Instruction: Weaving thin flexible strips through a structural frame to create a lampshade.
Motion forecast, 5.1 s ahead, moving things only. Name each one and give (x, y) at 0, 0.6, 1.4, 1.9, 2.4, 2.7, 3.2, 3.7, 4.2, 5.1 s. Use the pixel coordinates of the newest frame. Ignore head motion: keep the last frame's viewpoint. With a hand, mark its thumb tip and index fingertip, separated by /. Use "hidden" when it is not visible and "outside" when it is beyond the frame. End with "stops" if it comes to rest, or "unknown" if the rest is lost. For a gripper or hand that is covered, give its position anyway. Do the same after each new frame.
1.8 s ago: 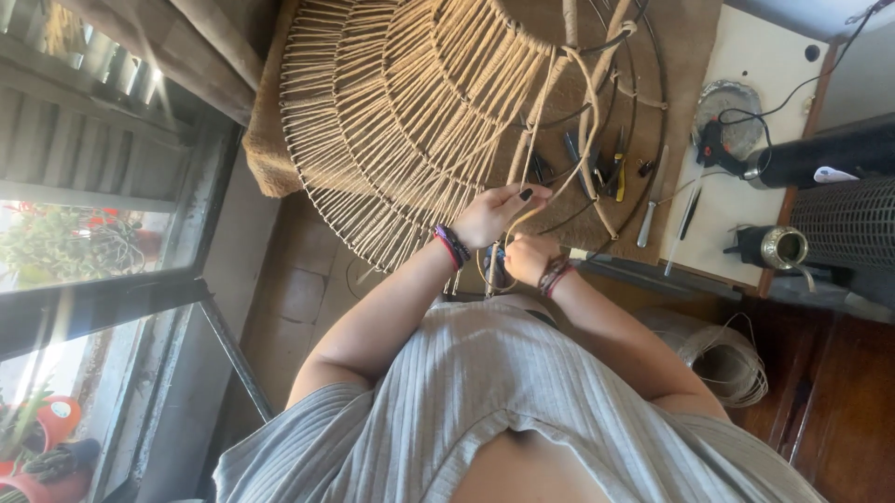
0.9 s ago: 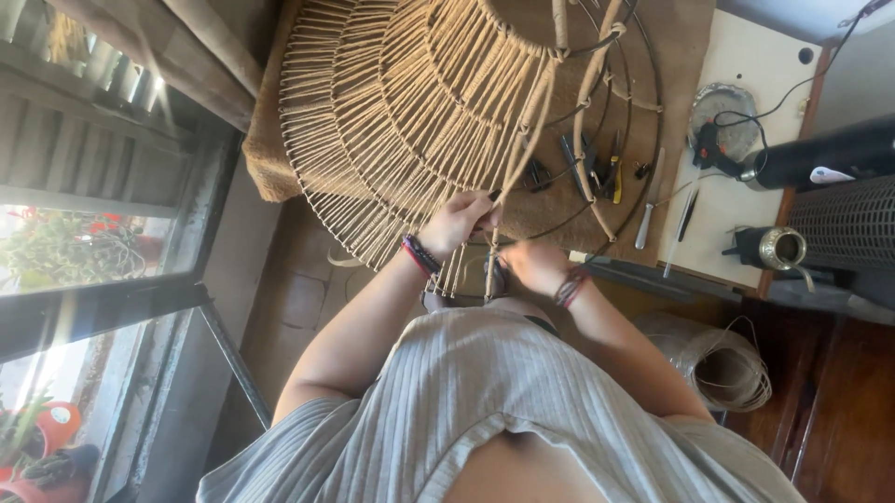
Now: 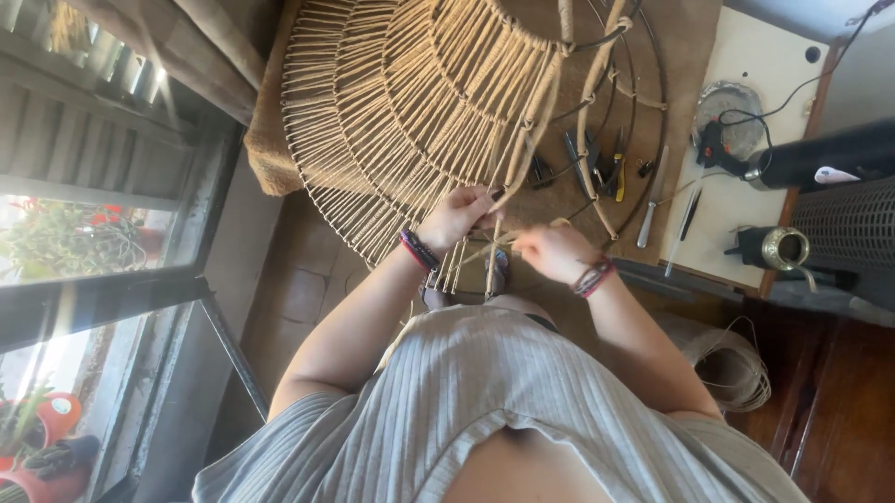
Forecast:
thin tan weaving strip: (501, 238) (520, 195) (516, 211) (506, 218) (511, 234) (489, 248) (497, 245) (490, 236) (478, 251) (484, 259)
left hand: (497, 201)/(500, 215) (495, 205)/(485, 198) (487, 215)/(492, 219) (489, 210)/(483, 215) (488, 219)/(477, 212) (485, 211)/(495, 220) (483, 213)/(498, 212) (481, 211)/(490, 219) (477, 220)/(490, 220) (497, 148)/(495, 175)
right hand: (525, 246)/(523, 250) (525, 227)/(505, 212) (510, 262)/(508, 263) (517, 238)/(500, 240) (535, 220)/(514, 198) (519, 268)/(517, 269) (524, 269)/(516, 272) (520, 257)/(516, 257) (516, 154)/(531, 114) (504, 131)/(511, 123)

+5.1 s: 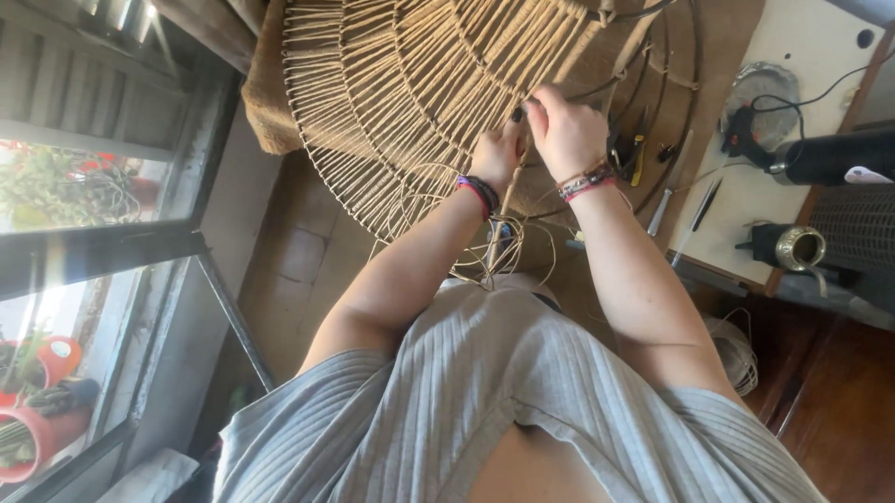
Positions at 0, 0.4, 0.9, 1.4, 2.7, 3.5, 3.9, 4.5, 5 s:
thin tan weaving strip: (492, 240) (503, 239) (505, 233) (501, 223) (572, 213) (561, 264) (541, 265) (552, 255) (528, 266)
left hand: (517, 122)/(512, 151) (527, 112)/(527, 155) (534, 110)/(531, 158) (543, 145)/(520, 155) (528, 106)/(551, 110) (514, 199)/(522, 220) (518, 231)/(503, 237) (514, 244)/(496, 250) (504, 244)/(508, 244)
right hand: (527, 104)/(535, 95) (532, 100)/(545, 88) (533, 98)/(547, 117) (515, 109)/(521, 113) (704, 209)/(691, 212) (549, 255)/(555, 262) (577, 173)/(544, 167) (578, 232)/(554, 234) (540, 280)/(526, 277)

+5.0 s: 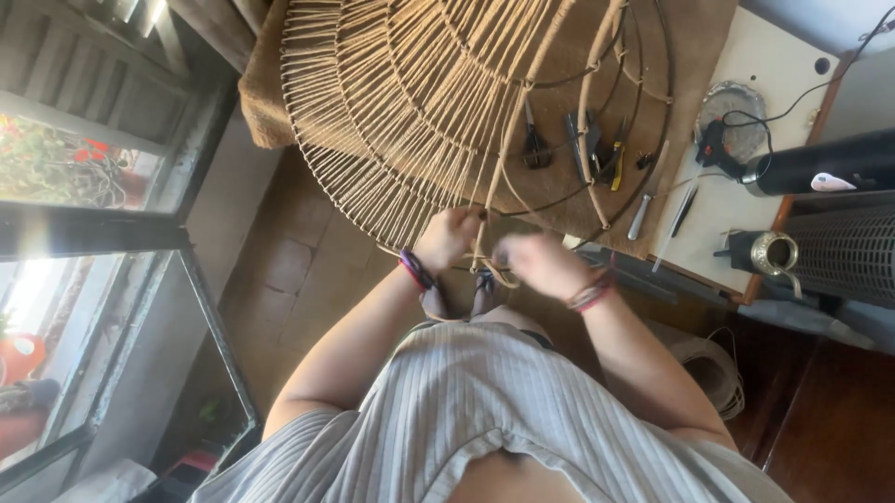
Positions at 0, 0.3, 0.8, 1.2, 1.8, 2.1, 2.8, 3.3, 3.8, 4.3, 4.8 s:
thin tan weaving strip: (503, 245) (505, 234) (520, 234) (524, 231) (490, 215) (511, 213) (496, 225) (483, 217) (485, 229) (470, 268) (489, 259)
left hand: (480, 222)/(484, 224) (482, 220)/(469, 229) (483, 229)/(468, 228) (478, 228)/(470, 223) (475, 230)/(472, 234) (457, 205)/(464, 225) (459, 220)/(464, 210) (450, 212)/(459, 214) (456, 216)/(465, 218) (457, 215)/(469, 219) (458, 205)/(467, 208)
right hand: (515, 257)/(501, 255) (549, 187)/(515, 169) (548, 185)/(526, 188) (539, 198)/(519, 194) (530, 199)/(517, 204) (584, 119)/(544, 119) (535, 140)/(508, 131) (496, 224)/(480, 212) (492, 247)/(484, 246) (496, 272)/(493, 273) (541, 236)/(539, 243)

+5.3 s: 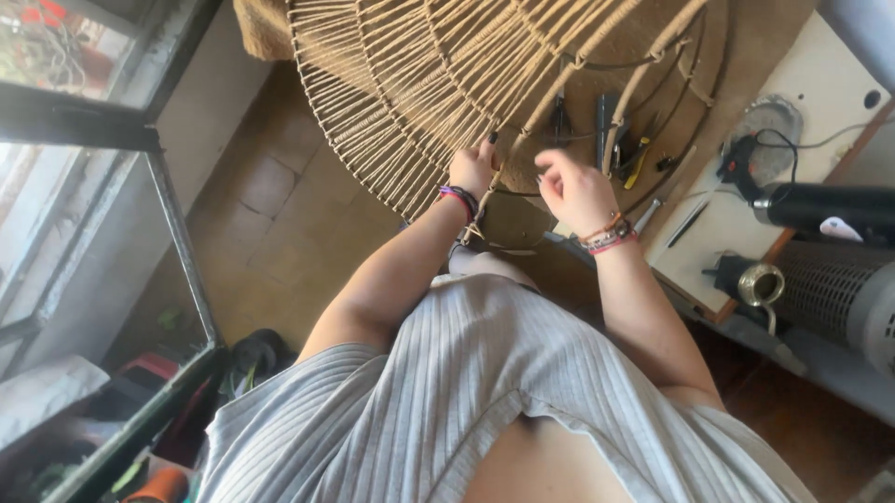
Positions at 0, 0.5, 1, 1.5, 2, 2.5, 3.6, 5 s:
thin tan weaving strip: (478, 235) (491, 220) (495, 217) (533, 124) (582, 263) (450, 293) (481, 212) (495, 246)
left hand: (494, 138)/(499, 165) (499, 134)/(506, 163) (511, 136)/(500, 163) (447, 175)/(451, 167) (457, 176)/(459, 192) (457, 210)/(449, 231) (450, 214)/(442, 230) (453, 206)/(444, 229)
right hand: (542, 181)/(536, 163) (503, 151)/(496, 136) (522, 114)/(515, 123) (487, 164)/(475, 163) (659, 244)/(638, 246) (496, 256)/(496, 255) (518, 149)/(507, 155) (514, 100)/(507, 112)

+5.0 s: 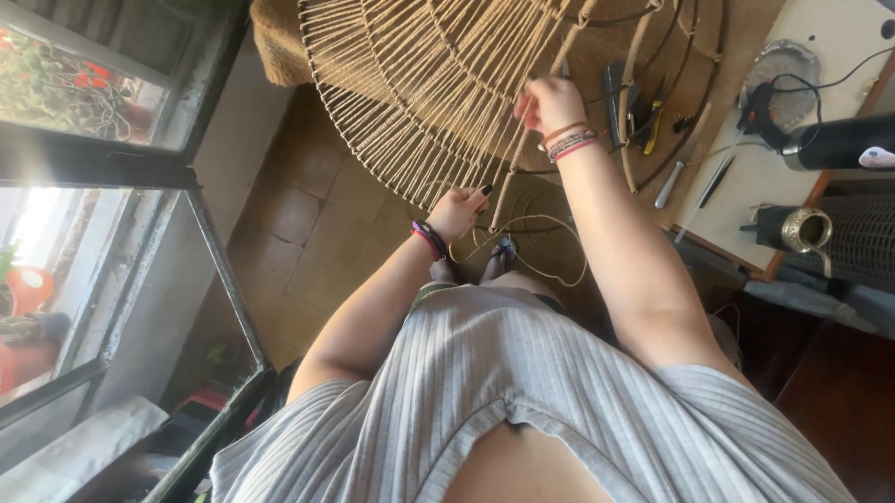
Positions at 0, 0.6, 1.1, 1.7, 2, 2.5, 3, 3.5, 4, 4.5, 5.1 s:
thin tan weaving strip: (531, 224) (522, 183) (527, 212) (495, 233) (547, 191) (500, 189) (497, 232) (526, 221) (519, 212) (494, 234) (510, 202)
left hand: (485, 190)/(480, 213) (488, 193)/(489, 211) (502, 126)/(524, 121) (481, 199)/(488, 204) (471, 197)/(473, 192) (476, 200)/(478, 195) (484, 195)/(488, 199) (480, 195)/(494, 189) (476, 193)/(481, 199) stops
right hand: (532, 80)/(526, 92) (514, 229)/(517, 233) (553, 122)/(578, 107) (504, 233)/(495, 228) (576, 161)/(567, 153) (534, 164)/(511, 160) (509, 235)/(498, 229) (516, 263)/(518, 272) (521, 242)/(518, 248) (534, 207)/(523, 202) (551, 177)/(520, 164)

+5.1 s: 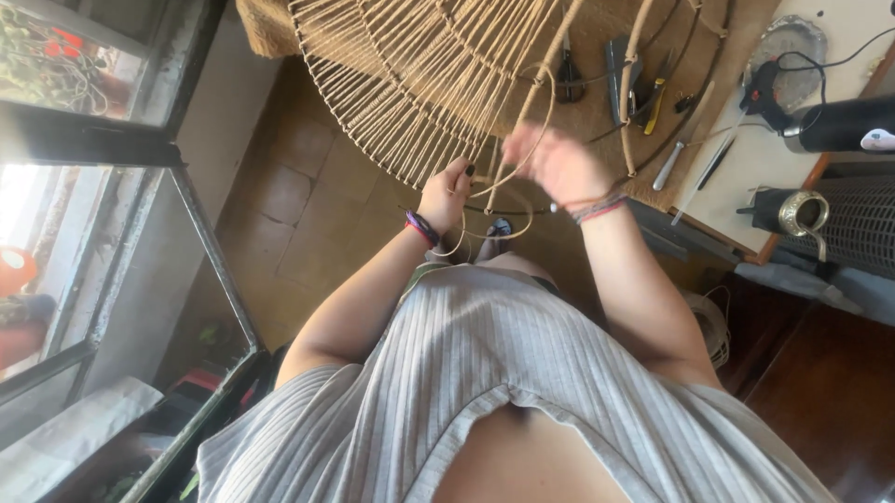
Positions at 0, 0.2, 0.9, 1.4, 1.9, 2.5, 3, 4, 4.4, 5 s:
thin tan weaving strip: (503, 182) (562, 173) (515, 212) (513, 207) (517, 186) (526, 158) (519, 147) (518, 145) (516, 134) (603, 212)
left hand: (467, 172)/(470, 180) (459, 175)/(462, 176) (484, 169)/(487, 178) (487, 135)/(499, 153) (479, 174)/(484, 186) (471, 163)/(479, 177) (480, 168)/(491, 179) (487, 167)/(495, 189) (470, 194)/(477, 201) (488, 164)/(500, 162)
right hand: (545, 155)/(513, 142) (677, 55)/(633, 47) (513, 85)/(509, 70) (509, 80)/(507, 77) (506, 68)/(502, 86) (562, 87)/(549, 83) (486, 175)/(483, 152) (487, 170)/(484, 157) (518, 142)/(503, 137) (664, 174)/(647, 190)

